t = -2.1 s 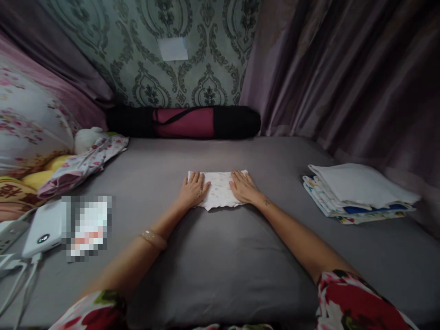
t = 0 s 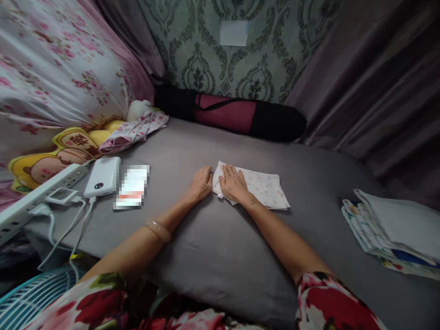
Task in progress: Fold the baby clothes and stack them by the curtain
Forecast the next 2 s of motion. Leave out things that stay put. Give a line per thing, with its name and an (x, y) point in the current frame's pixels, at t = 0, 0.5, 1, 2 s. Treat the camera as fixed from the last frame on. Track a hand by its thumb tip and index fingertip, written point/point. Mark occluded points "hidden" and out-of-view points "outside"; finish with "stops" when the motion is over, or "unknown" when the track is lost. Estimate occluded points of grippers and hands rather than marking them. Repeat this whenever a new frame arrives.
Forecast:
left hand: (211, 175)/(214, 170) (211, 175)/(214, 169) (223, 185)/(225, 174) (220, 185)/(224, 175)
right hand: (221, 177)/(223, 166) (215, 174)/(217, 164) (245, 181)/(249, 172) (269, 184)/(269, 176)

